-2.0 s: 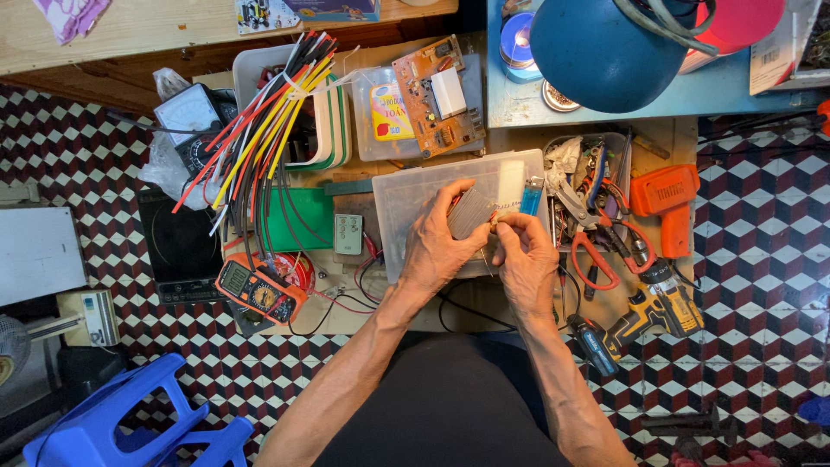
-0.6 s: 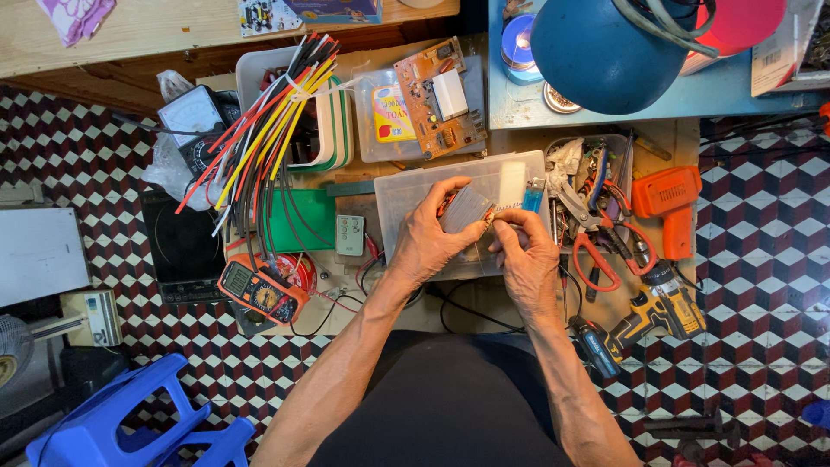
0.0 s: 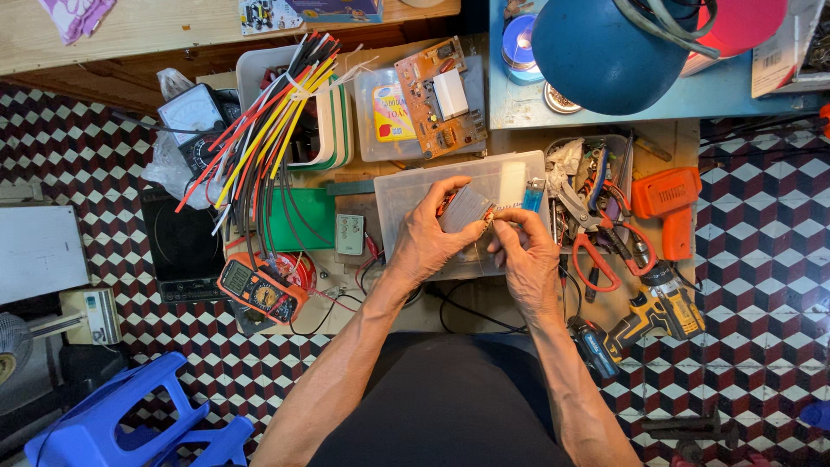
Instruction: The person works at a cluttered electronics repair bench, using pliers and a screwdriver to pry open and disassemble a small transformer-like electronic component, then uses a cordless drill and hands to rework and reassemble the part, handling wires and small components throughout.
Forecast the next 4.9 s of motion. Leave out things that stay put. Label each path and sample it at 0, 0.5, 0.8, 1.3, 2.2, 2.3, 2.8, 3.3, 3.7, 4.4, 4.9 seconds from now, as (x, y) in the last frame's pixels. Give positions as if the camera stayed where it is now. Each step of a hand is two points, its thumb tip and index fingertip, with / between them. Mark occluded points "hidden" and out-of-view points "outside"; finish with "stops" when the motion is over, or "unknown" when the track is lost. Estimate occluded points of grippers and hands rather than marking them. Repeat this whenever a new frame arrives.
left hand: (483, 226)/(466, 182) (481, 225)/(464, 182) (482, 225)/(465, 182) (482, 224)/(464, 181) (481, 223)/(465, 181) (481, 223)/(465, 180) (480, 223)/(464, 180) (479, 223)/(465, 179) (478, 222)/(462, 179) (475, 220)/(459, 175) (456, 202)/(443, 162)
right hand: (497, 224)/(495, 217) (497, 222)/(493, 214) (498, 222)/(494, 215) (499, 220)/(494, 214) (499, 221)/(494, 215) (498, 222)/(494, 214) (499, 222)/(493, 215) (497, 222)/(493, 214) (496, 221)/(493, 213) (491, 219)/(489, 211) (479, 202)/(477, 197)

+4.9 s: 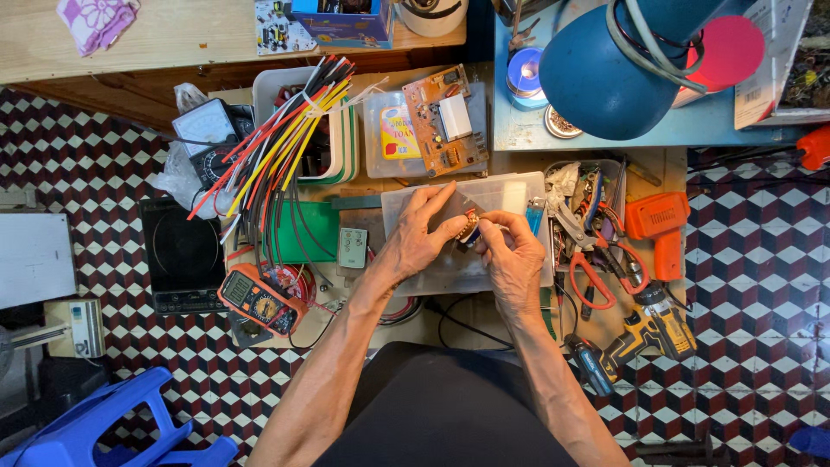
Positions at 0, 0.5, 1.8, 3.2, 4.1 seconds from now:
left hand: (461, 223)/(449, 185) (447, 209)/(449, 181) (464, 206)/(468, 192) (457, 207)/(460, 200) (458, 197)/(462, 197)
right hand: (483, 223)/(481, 219) (473, 209)/(471, 204) (482, 205)/(483, 202) (482, 215)/(485, 211) (482, 211)/(487, 213)

